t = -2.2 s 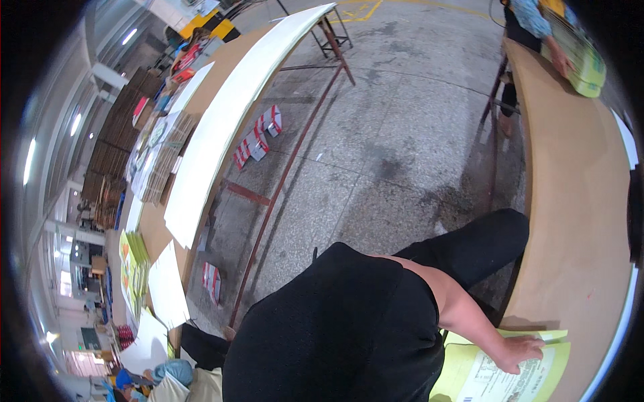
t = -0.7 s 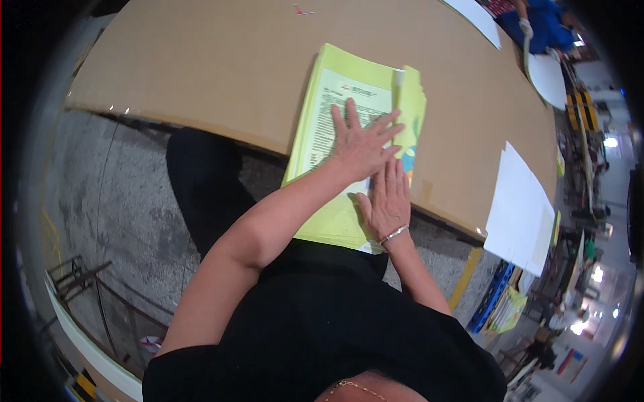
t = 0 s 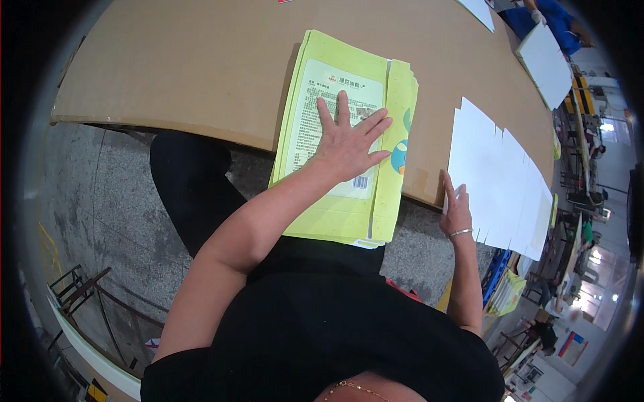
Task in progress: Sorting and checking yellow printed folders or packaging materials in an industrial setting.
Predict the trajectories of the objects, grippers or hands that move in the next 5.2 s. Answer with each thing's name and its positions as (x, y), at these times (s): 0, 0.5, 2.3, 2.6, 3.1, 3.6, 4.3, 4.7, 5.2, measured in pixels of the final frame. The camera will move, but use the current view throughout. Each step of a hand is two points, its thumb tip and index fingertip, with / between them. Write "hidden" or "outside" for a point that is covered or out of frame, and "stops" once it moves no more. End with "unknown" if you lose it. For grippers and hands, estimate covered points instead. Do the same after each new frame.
yellow-green printed carton sheet: (498, 183) (406, 140) (348, 147) (348, 147) (348, 147) (348, 147) hidden hidden hidden
yellow-green printed carton sheet: hidden (516, 197) (527, 209) (499, 188) (455, 161) (385, 149) (358, 160) (326, 147) (329, 145)
yellow-green printed carton sheet: hidden hidden hidden hidden (479, 191) (479, 191) (479, 191) (479, 191) (481, 176)
left hand: (386, 154)/(387, 118) (375, 147)/(378, 114) (396, 154)/(399, 118) unknown
right hand: (440, 212)/(449, 176) (432, 208)/(446, 167) (506, 193)/(517, 192) (434, 208)/(453, 175) (488, 225)/(498, 181) (412, 216)/(422, 180) (424, 185)/(429, 157) (366, 186)/(371, 160) (469, 215)/(460, 219)

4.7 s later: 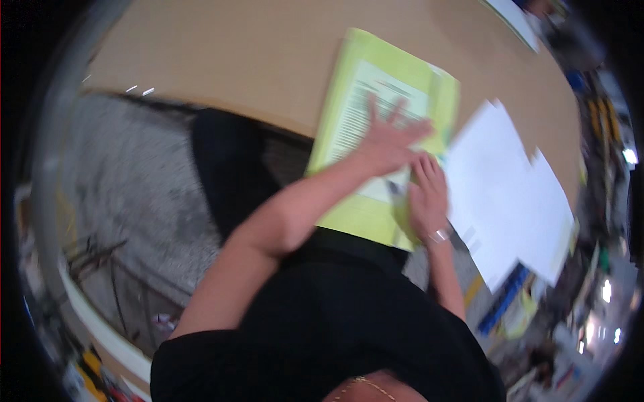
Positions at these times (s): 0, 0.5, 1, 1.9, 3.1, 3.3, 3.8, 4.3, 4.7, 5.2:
yellow-green printed carton sheet: (498, 196) (515, 195) (530, 204) (436, 153) (404, 147) (393, 146) (393, 146) (393, 146) (393, 146) hidden
yellow-green printed carton sheet: hidden hidden hidden (558, 229) (558, 229) (558, 229) (533, 204) (503, 174) (466, 150) (422, 141)
left hand: (422, 156)/(431, 128) (437, 170)/(441, 134) (432, 171)/(438, 134) (407, 116)/(406, 96) (432, 143)/(443, 116) (420, 145)/(429, 118) (419, 147)/(426, 117) (431, 152)/(438, 121) (399, 85)/(383, 62) (423, 136)/(428, 108)
right hand: (409, 186)/(416, 162) (498, 232)/(489, 235) (453, 224)/(478, 185) (444, 229)/(456, 194) (415, 176)/(440, 150) (456, 182)/(457, 166) (453, 217)/(482, 184) (521, 240)/(536, 199) (451, 220)/(466, 182) (460, 201)/(465, 183)

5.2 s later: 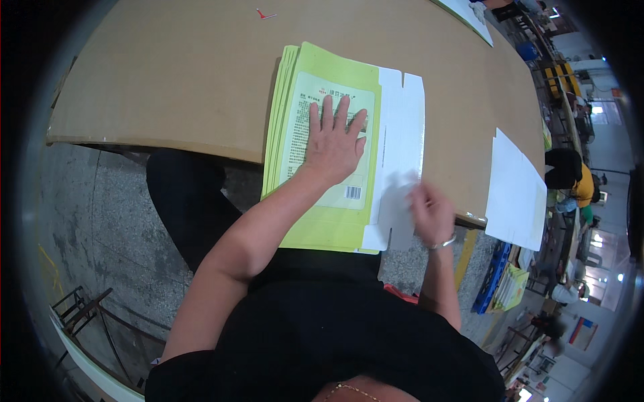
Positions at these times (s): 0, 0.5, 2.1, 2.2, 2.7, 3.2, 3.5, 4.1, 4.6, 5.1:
yellow-green printed carton sheet: (347, 151) (350, 153) (308, 141) (308, 141) hidden hidden hidden hidden hidden hidden
yellow-green printed carton sheet: (516, 191) (516, 191) (372, 144) (360, 145) (334, 144) (320, 147) (306, 144) (300, 142) stops
yellow-green printed carton sheet: hidden hidden (522, 200) (522, 200) (522, 200) (522, 200) (522, 200) (503, 183) (510, 175) (381, 142)
left hand: (361, 139)/(361, 110) (376, 147)/(382, 118) (308, 103)/(315, 84) (325, 103)/(309, 80) (348, 128)/(342, 96) (340, 134)/(338, 102) (349, 146)/(358, 120) (348, 162)/(359, 123) (359, 167)/(366, 124) (342, 120)/(341, 97)
right hand: (412, 194)/(415, 175) (362, 171)/(382, 141) (402, 214)/(411, 175) (396, 212)/(406, 173) (348, 210)/(364, 172) (395, 153)/(389, 113) (346, 161)/(348, 144) (434, 190)/(464, 182) (466, 209)/(487, 157) (400, 216)/(410, 176)

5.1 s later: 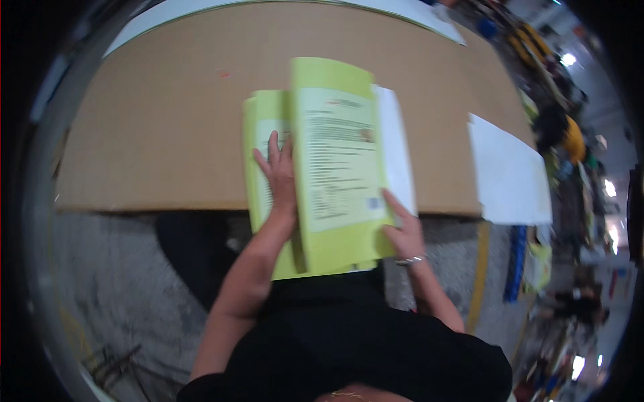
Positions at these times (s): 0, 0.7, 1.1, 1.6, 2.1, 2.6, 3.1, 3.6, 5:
yellow-green printed carton sheet: (344, 169) (312, 188) (306, 191) (296, 187) (296, 187) (296, 187) (296, 187) (296, 187) hidden
yellow-green printed carton sheet: (509, 176) (509, 176) (509, 176) (497, 171) (486, 172) (478, 174) (455, 182) (483, 179) (314, 190)
stack of white-backed carton blanks: (511, 176) (511, 176) (511, 176) (511, 176) (491, 172) (484, 175) (468, 183) (485, 182) (485, 182)
left hand: (308, 158)/(301, 138) (316, 168)/(305, 143) (324, 167)/(318, 140) (321, 185)/(316, 150) (298, 189)/(294, 154) (297, 190)/(291, 155) (295, 189)/(290, 154) (316, 186)/(312, 149) (319, 168)/(317, 143)
right hand: (387, 230)/(385, 190) (389, 198)/(396, 171) (326, 208)/(346, 159) (485, 197)/(498, 205) (510, 209)/(503, 205) (498, 214)/(495, 211) (477, 229)/(487, 240) (427, 218)/(416, 168) (392, 207)/(395, 184)

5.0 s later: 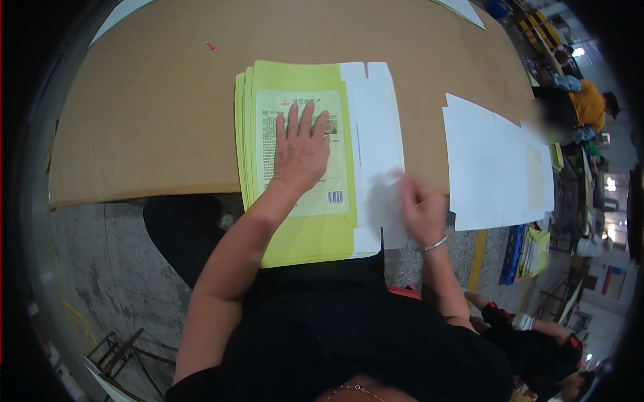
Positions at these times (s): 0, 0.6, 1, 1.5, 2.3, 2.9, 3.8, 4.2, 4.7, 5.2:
yellow-green printed carton sheet: (493, 166) (493, 166) (494, 169) (364, 153) (308, 168) (310, 172) (270, 174) (270, 174) hidden hidden
yellow-green printed carton sheet: hidden hidden hidden (490, 171) (490, 171) (490, 171) (353, 166) (345, 160) (327, 158) (323, 163)
left hand: (324, 139)/(324, 113) (362, 156)/(358, 120) (362, 160)/(358, 120) (342, 147)/(345, 117) (326, 139)/(319, 111) (356, 158)/(352, 123) (335, 155)/(333, 126) (282, 111)/(271, 94) (326, 134)/(321, 108) (355, 151)/(362, 125)
right hand: (400, 188)/(405, 163) (371, 188)/(373, 158) (462, 203)/(457, 161) (399, 193)/(405, 165) (381, 196)/(386, 171) (359, 187)/(366, 155) (404, 206)/(405, 171) (375, 207)/(386, 173) (403, 178)/(409, 159) (350, 187)/(359, 154)

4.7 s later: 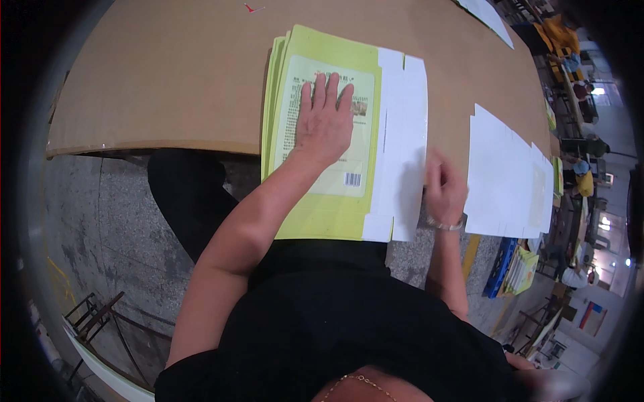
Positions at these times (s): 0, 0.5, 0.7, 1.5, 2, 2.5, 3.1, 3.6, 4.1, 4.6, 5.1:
yellow-green printed carton sheet: (342, 139) (338, 143) (326, 141) (326, 141) hidden hidden hidden hidden hidden hidden hidden
yellow-green printed carton sheet: (505, 176) (505, 176) (505, 176) (418, 141) (347, 133) (346, 141) (329, 140) (325, 138) (325, 138) hidden hidden
yellow-green printed carton sheet: hidden hidden hidden (510, 183) (510, 183) (510, 183) (510, 183) (513, 186) (404, 141) (382, 142) (355, 135)
left hand: (347, 114)/(347, 87) (374, 136)/(385, 111) (372, 143)/(377, 112) (371, 139)/(375, 107) (322, 88)/(308, 66) (353, 115)/(351, 88) (371, 135)/(373, 104) unknown
right hand: (417, 170)/(424, 153) (364, 170)/(378, 140) (434, 170)/(449, 150) (449, 188)/(458, 151) (381, 186)/(395, 151) (433, 159)/(436, 145) (380, 170)/(394, 143) (465, 206)/(470, 166) (418, 188)/(429, 155) (364, 183)/(381, 150) (383, 165)/(392, 144)

